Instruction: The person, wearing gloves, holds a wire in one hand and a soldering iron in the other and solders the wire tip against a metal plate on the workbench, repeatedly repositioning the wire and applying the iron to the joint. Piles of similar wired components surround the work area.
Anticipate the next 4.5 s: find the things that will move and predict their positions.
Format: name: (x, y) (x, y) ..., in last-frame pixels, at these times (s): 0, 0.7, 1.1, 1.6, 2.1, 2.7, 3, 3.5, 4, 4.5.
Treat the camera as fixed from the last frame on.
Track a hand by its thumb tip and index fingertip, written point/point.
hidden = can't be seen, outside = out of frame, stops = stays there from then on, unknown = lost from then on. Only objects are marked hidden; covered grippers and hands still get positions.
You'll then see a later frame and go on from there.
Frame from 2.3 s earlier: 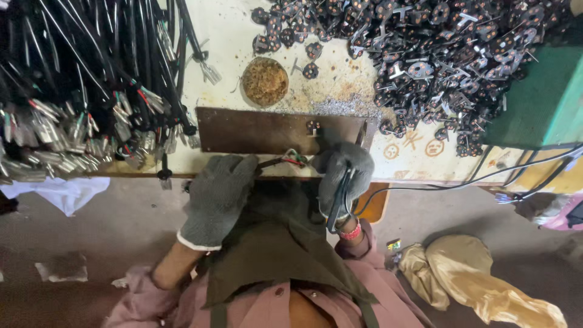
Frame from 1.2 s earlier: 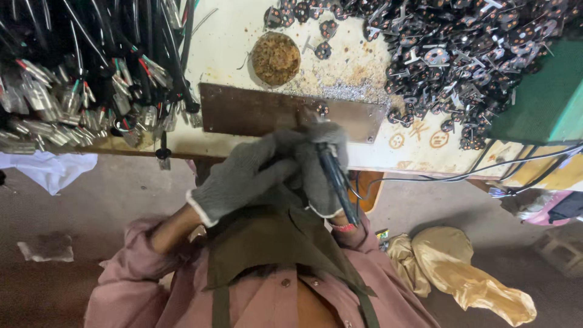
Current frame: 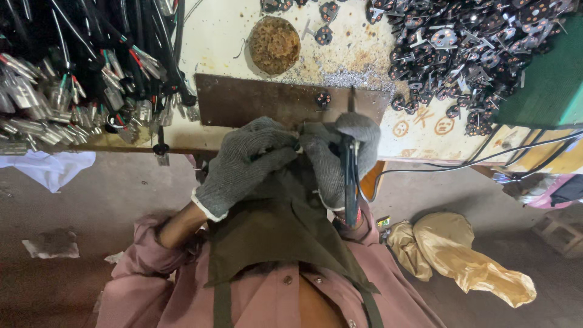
soldering iron with blue handle: (351, 159) (356, 151) (347, 150) (360, 148) (337, 142) (331, 168) (331, 168) (328, 169) (332, 168) (324, 164)
black cable with colored wires: (297, 149) (291, 142) (293, 142) (171, 146) (271, 112) (195, 155) (197, 154) (203, 153) stops
round black terminal disc with metal tab: (323, 100) (323, 100) (323, 100) (323, 100) (306, 107) (294, 107) (295, 108) (296, 109) (298, 109) hidden
left hand: (287, 152)/(289, 140) (285, 146)/(284, 139) (289, 144)/(291, 137) (256, 76)/(246, 80) (273, 114)/(267, 105) (285, 124)/(284, 110) (288, 120)/(284, 113) (291, 125)/(286, 120) stops
right hand: (307, 141)/(330, 134) (322, 131)/(349, 113) (311, 137)/(336, 117) (326, 122)/(350, 114) (310, 117)/(324, 109) (317, 165)/(325, 146) (314, 162)/(321, 146) (314, 162)/(321, 145) (315, 162)/(322, 146) (307, 155)/(315, 141)

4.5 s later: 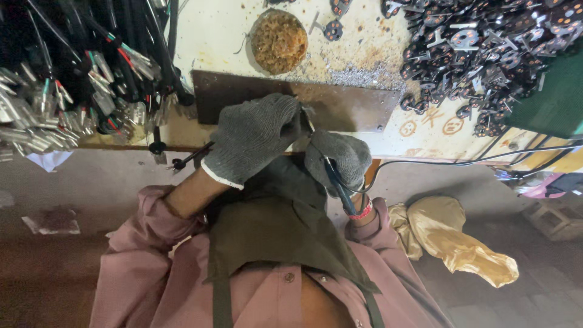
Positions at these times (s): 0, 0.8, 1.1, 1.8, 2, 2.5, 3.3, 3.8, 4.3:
soldering iron with blue handle: (327, 164) (328, 164) (395, 184) (326, 140) (328, 163) (318, 167) (329, 168) (343, 148) (342, 146)
black cable with colored wires: (200, 151) (201, 151) (186, 156) (195, 154) (196, 156) (204, 165) (290, 133) (294, 128) (292, 114)
round black terminal disc with metal tab: hidden hidden (285, 110) (294, 109) (297, 108) (300, 105) (294, 105) (290, 101) (292, 94)
left hand: (295, 124)/(288, 117) (296, 129)/(290, 117) (282, 118)/(280, 111) (293, 122)/(283, 115) (292, 116)/(281, 114) (295, 115)/(285, 112) (282, 136)/(291, 120) (286, 134)/(286, 128) (288, 132)/(284, 123)
right hand: (309, 153)/(319, 140) (312, 151)/(322, 140) (374, 181)/(382, 158) (308, 113)/(332, 105) (311, 133)/(317, 126) (303, 151)/(306, 135) (302, 146)/(304, 138) (304, 131)/(331, 119) (312, 120)/(328, 105)

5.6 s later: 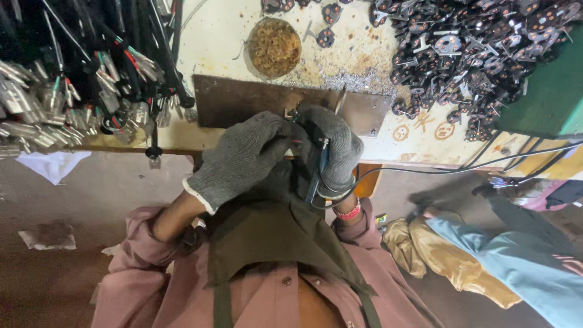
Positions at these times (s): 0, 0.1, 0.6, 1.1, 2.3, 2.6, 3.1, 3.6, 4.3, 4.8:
soldering iron with blue handle: (323, 153) (324, 151) (321, 150) (324, 148) (328, 165) (329, 165) (325, 166) (324, 166) (363, 138) (388, 65)
black cable with colored wires: (293, 139) (289, 128) (301, 143) (193, 165) (195, 158) (196, 158) (196, 156) (196, 156) (184, 159) (178, 164)
round black terminal disc with metal tab: (294, 115) (293, 117) (295, 111) (297, 112) (295, 115) hidden hidden hidden (278, 104) (277, 104)
left hand: (285, 142)/(283, 134) (280, 131)/(276, 123) (295, 138)/(294, 127) (287, 118)/(281, 115) (287, 120)/(279, 118) (288, 122)/(280, 120) (291, 122)/(280, 117) (289, 124)/(280, 116) (265, 110)/(259, 113) (268, 108)/(262, 112)
right hand: (305, 129)/(316, 112) (300, 128)/(313, 113) (307, 129)/(314, 113) (293, 127)/(312, 111) (305, 159)/(312, 142) (307, 159)/(313, 143) (303, 154)/(312, 136) (303, 155)/(313, 139) (350, 104)/(350, 98) (378, 26)/(404, 4)

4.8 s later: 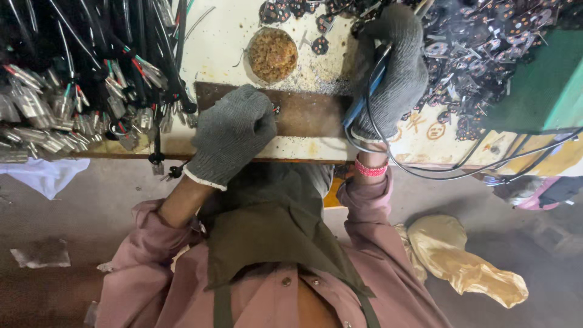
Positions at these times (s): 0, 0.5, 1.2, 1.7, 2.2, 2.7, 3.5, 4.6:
soldering iron with blue handle: (379, 69) (355, 134) (343, 151) (319, 158) (360, 157) (353, 152) (365, 183) (347, 166)
black cable with colored wires: (181, 169) (184, 167) (190, 165) (197, 161) (401, 24) hidden hidden hidden
black cable with colored wires: hidden hidden hidden hidden hidden hidden (285, 136) (297, 143)
round black terminal disc with metal tab: hidden (329, 103) (317, 105) stops
left hand: (267, 113)/(262, 117) (266, 114)/(261, 117) (275, 119)/(270, 122) (284, 138)/(279, 125) (346, 146)/(346, 80) unknown
right hand: (368, 34)/(391, 13) (333, 109)/(346, 92) (327, 134)/(329, 113) (309, 140)/(306, 128) (355, 132)/(358, 123) (335, 126)/(332, 118) (349, 145)/(345, 137) (304, 147)/(319, 132)

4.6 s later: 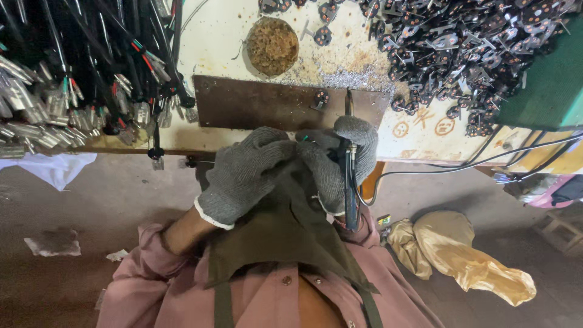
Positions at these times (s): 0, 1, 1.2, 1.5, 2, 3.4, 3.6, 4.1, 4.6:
soldering iron with blue handle: (351, 162) (346, 158) (346, 169) (344, 156) (346, 146) (332, 166) stops
black cable with colored wires: (299, 138) (296, 148) (293, 155) (293, 151) (231, 100) (197, 161) stops
round black terminal disc with metal tab: (321, 98) (321, 98) (321, 98) (321, 98) (321, 98) (292, 113) stops
left hand: (290, 164)/(291, 145) (283, 155)/(287, 145) (282, 154)/(286, 154) (282, 156)/(284, 145) (253, 93)/(243, 95) (284, 127)/(281, 114) (287, 127)/(282, 120) stops
right hand: (306, 142)/(322, 127) (308, 152)/(334, 130) (339, 148)/(337, 132) (306, 156)/(334, 124) (317, 118)/(344, 103) (311, 161)/(317, 148) (307, 159)/(312, 148) (311, 162)/(316, 145) (312, 160)/(317, 146)

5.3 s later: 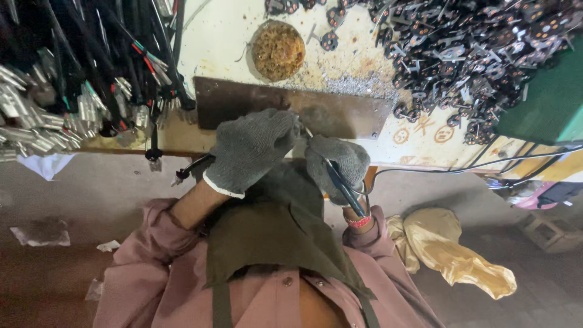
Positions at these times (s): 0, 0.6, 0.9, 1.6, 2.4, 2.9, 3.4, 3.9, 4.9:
soldering iron with blue handle: (330, 169) (331, 168) (390, 168) (330, 152) (337, 171) (343, 159) (348, 156) (341, 158) (354, 155)
black cable with colored wires: (199, 163) (199, 163) (198, 165) (201, 158) (210, 168) (296, 141) (294, 137) (299, 137) (241, 65)
round black terminal disc with metal tab: hidden hidden (294, 119) (296, 116) (298, 112) (303, 127) (295, 124) (295, 121) (230, 21)
left hand: (291, 132)/(290, 123) (289, 131)/(285, 127) (288, 131)/(289, 125) (295, 135)/(290, 127) (294, 122)/(284, 124) (288, 147)/(291, 131) (278, 144)/(286, 131) (291, 143)/(291, 132) (254, 60)/(251, 60)
right hand: (311, 161)/(317, 149) (310, 158)/(315, 143) (388, 174)/(380, 140) (315, 128)/(338, 118) (309, 156)/(307, 148) (305, 150)/(334, 137) (333, 134)/(342, 128) (311, 139)/(337, 124) (328, 130)/(353, 128)

